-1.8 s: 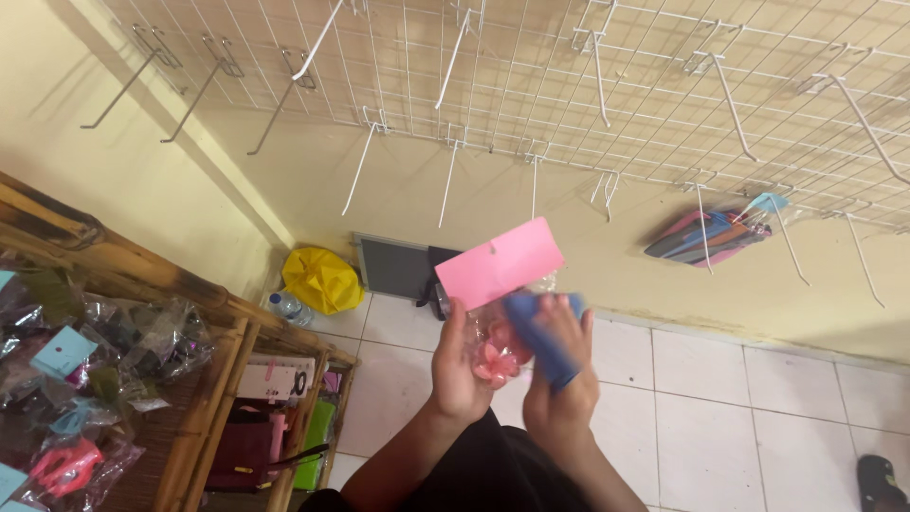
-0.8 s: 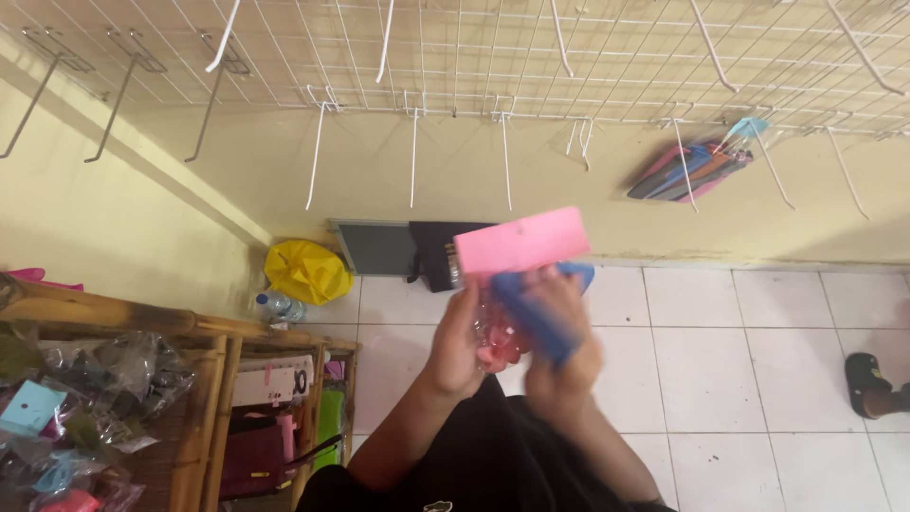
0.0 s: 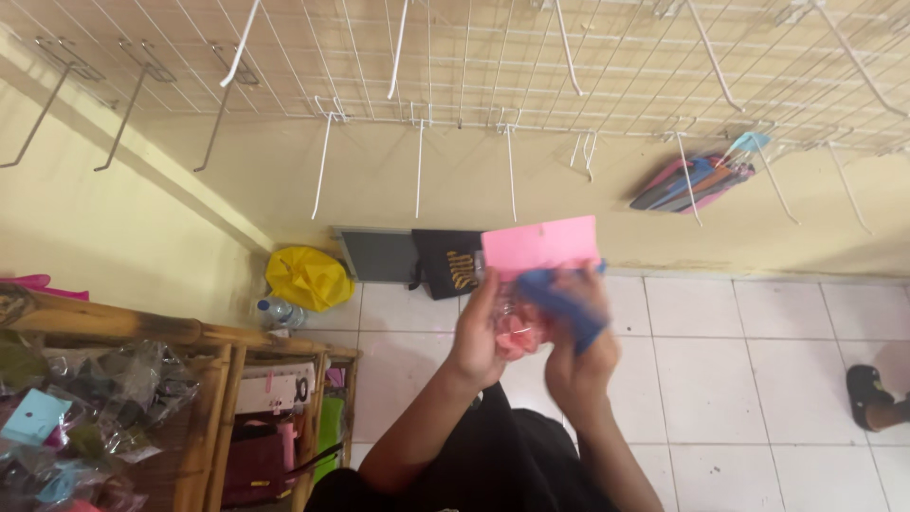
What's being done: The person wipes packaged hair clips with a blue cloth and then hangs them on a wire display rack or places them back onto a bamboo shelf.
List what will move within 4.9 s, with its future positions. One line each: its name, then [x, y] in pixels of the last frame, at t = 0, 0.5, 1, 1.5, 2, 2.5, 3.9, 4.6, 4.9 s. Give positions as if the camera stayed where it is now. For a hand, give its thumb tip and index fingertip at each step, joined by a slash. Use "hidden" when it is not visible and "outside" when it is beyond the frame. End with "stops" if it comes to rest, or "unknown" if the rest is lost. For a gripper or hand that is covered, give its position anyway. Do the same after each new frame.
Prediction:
packaged coral flower hair clip with pink card: [532, 282] [520, 282] [514, 277] [503, 265] [500, 265] [471, 278] [510, 306] [514, 287] [525, 293]
blue cloth: [563, 302] [653, 299] [555, 333] [497, 348] [519, 339] [536, 315] [527, 325] [509, 354] [585, 312]
left hand: [486, 269]/[536, 291] [477, 267]/[535, 310] [468, 272]/[513, 266] [450, 268]/[510, 265] [434, 277]/[438, 234] [421, 297]/[454, 265] [463, 303]/[516, 313] [450, 277]/[513, 267] [460, 267]/[540, 267]
right hand: [572, 310]/[556, 284] [663, 298]/[650, 283] [567, 352]/[544, 343] [503, 381]/[478, 365] [542, 339]/[511, 319] [520, 347]/[526, 342] [537, 364]/[505, 314] [511, 376]/[496, 348] [580, 333]/[572, 303]

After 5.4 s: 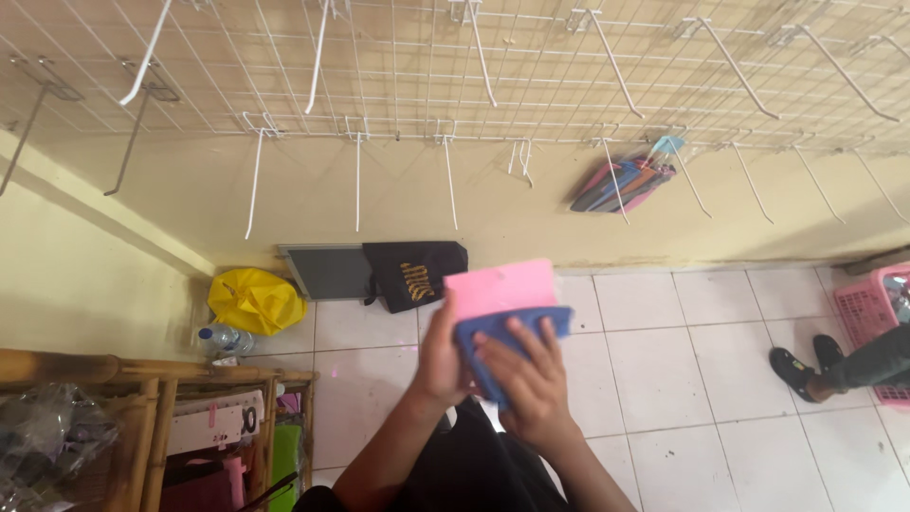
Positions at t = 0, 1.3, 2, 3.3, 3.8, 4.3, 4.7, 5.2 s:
packaged coral flower hair clip with pink card: [498, 310] [510, 332] [472, 310] [467, 325] [430, 289] [453, 296] [424, 287] [516, 301]
blue cloth: [503, 346] [499, 333] [539, 312] [483, 306] [499, 340] [471, 357] [481, 389] [499, 356]
left hand: [443, 295]/[492, 293] [462, 304]/[500, 302] [414, 298]/[464, 281] [432, 290]/[478, 288] [358, 291]/[403, 262] [389, 288]/[444, 274] [341, 291]/[399, 256] [423, 309]/[426, 264]
right hand: [508, 364]/[490, 342] [512, 359]/[492, 325] [523, 340]/[520, 309] [493, 330]/[487, 293] [514, 341]/[499, 333] [482, 382]/[457, 368] [490, 395]/[465, 372] [519, 365]/[501, 342]

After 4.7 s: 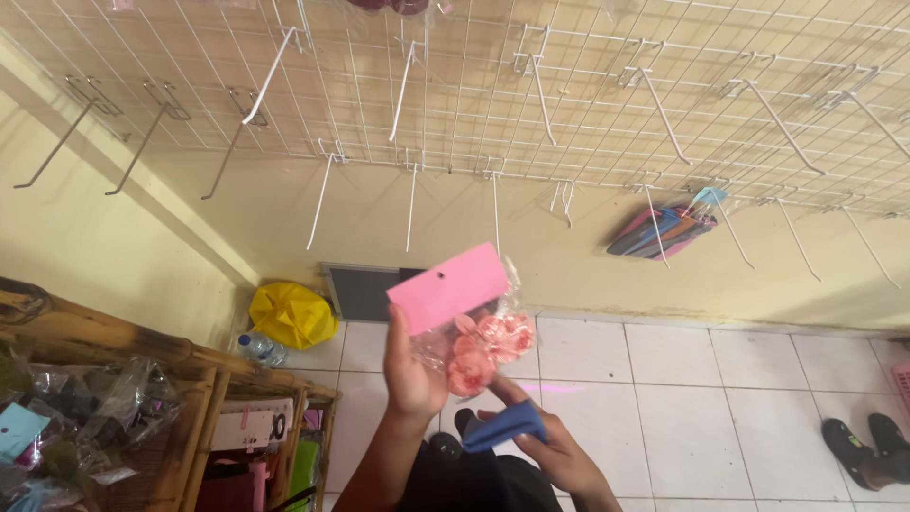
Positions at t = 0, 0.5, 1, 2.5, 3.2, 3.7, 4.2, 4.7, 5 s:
packaged coral flower hair clip with pink card: [464, 316] [544, 344] [465, 317] [489, 335] [488, 319] [459, 320] [490, 337] [487, 372] [539, 345]
blue cloth: [505, 425] [525, 395] [547, 370] [512, 407] [505, 376] [493, 418] [559, 382] [585, 422] [635, 380]
left hand: [389, 309]/[444, 284] [463, 335]/[467, 295] [427, 323]/[463, 311] [460, 317]/[492, 309] [449, 323]/[496, 324] [411, 312]/[457, 292] [488, 329]/[500, 322] [486, 340]/[505, 331] [545, 308]/[531, 290]
right hand: [513, 433]/[490, 406] [544, 407]/[528, 381] [562, 386]/[553, 353] [521, 409]/[516, 397] [500, 405]/[487, 375] [501, 441]/[493, 424] [558, 395]/[558, 370] [614, 428]/[622, 402] [623, 369]/[604, 320]

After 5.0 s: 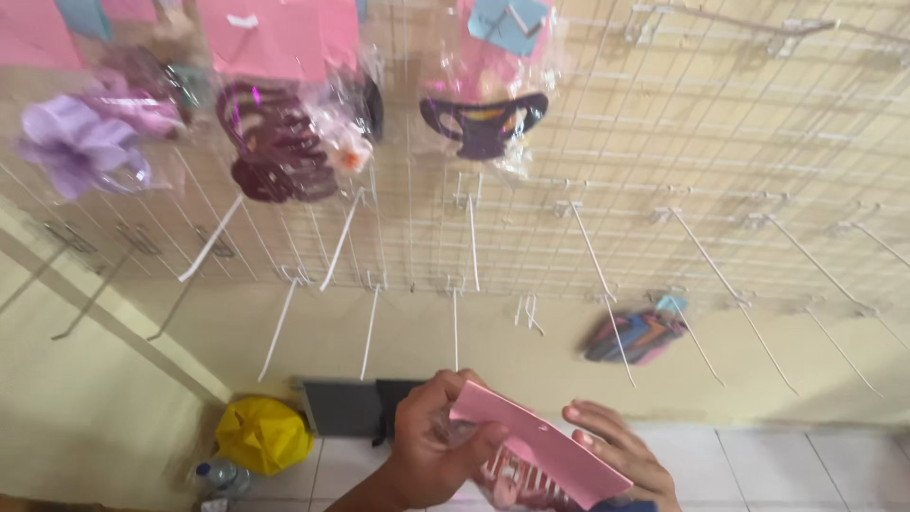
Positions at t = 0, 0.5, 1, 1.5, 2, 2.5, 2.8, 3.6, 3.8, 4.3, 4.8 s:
packaged coral flower hair clip with pink card: [532, 455] [522, 229] [521, 79] outside [480, 84] [448, 65] stops
blue cloth: [623, 505] [579, 283] [604, 130] [560, 10] [550, 82] [610, 316] [472, 419] outside outside outside outside
left hand: [504, 428]/[488, 409] [468, 205]/[474, 188] [409, 15]/outside outside outside [422, 328]/[428, 239] [423, 445]/[403, 424] outside outside outside outside
right hand: [608, 491]/[583, 432] [573, 255]/[575, 213] [619, 88]/[606, 8] outside [552, 38]/outside [646, 303]/[617, 273] [496, 413]/[479, 389] outside outside outside outside

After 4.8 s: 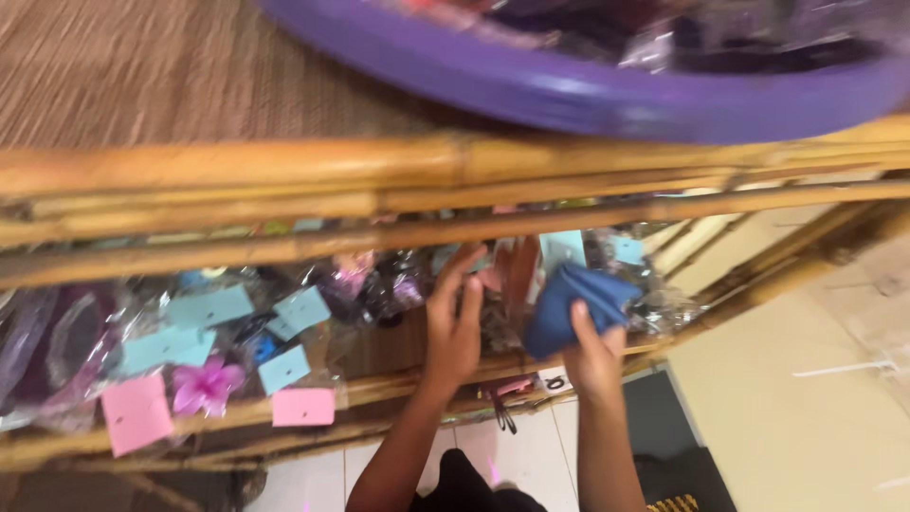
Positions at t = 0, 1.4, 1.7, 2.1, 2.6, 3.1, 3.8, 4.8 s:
blue cloth: [576, 306] outside outside outside outside outside outside outside
packaged brown hair clip with blue card: [505, 277] outside outside outside outside outside outside outside
left hand: [476, 280]/[483, 252] outside outside outside outside outside outside outside
right hand: [578, 303]/[584, 271] outside outside outside outside outside outside outside

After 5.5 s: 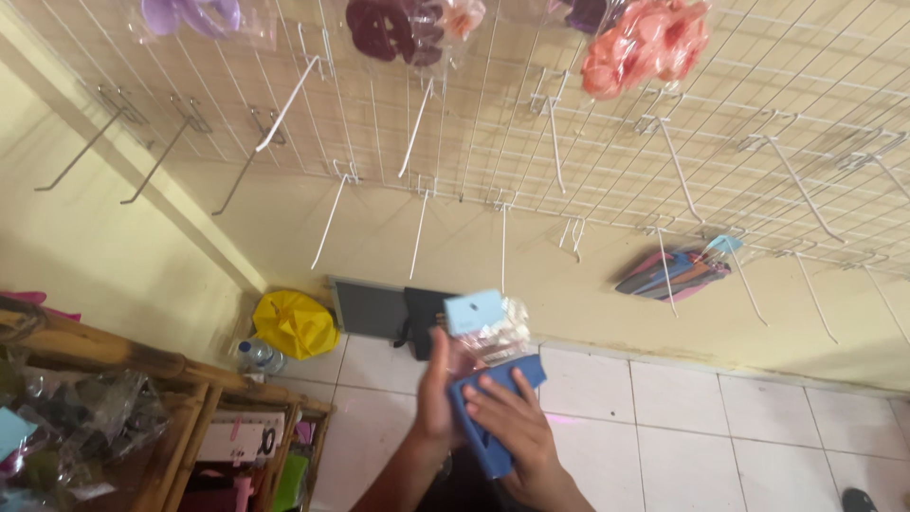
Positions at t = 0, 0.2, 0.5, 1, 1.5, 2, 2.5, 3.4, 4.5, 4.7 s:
blue cloth: [492, 410] [538, 387] [504, 395] [513, 363] [566, 350] [523, 438] [522, 399] [536, 358] [471, 436] [525, 421]
packaged brown hair clip with blue card: [486, 341] [477, 341] [510, 341] [506, 346] [480, 337] [463, 327] [503, 332] [509, 351] [456, 320] [446, 330]
left hand: [432, 332]/[492, 326] [427, 325]/[489, 321] [459, 327]/[531, 339] [470, 324]/[520, 325] [429, 311]/[495, 308] [387, 305]/[473, 303] [444, 354]/[467, 297] [493, 360]/[537, 350] [381, 315]/[432, 276] [359, 312]/[397, 275]
right hand: [484, 429]/[475, 401] [531, 388]/[523, 362] [496, 414]/[490, 389] [519, 374]/[506, 340] [554, 352]/[549, 325] [537, 426]/[517, 406] [532, 397]/[528, 379] [524, 380]/[525, 337] [486, 456]/[460, 439] [519, 425]/[500, 408]

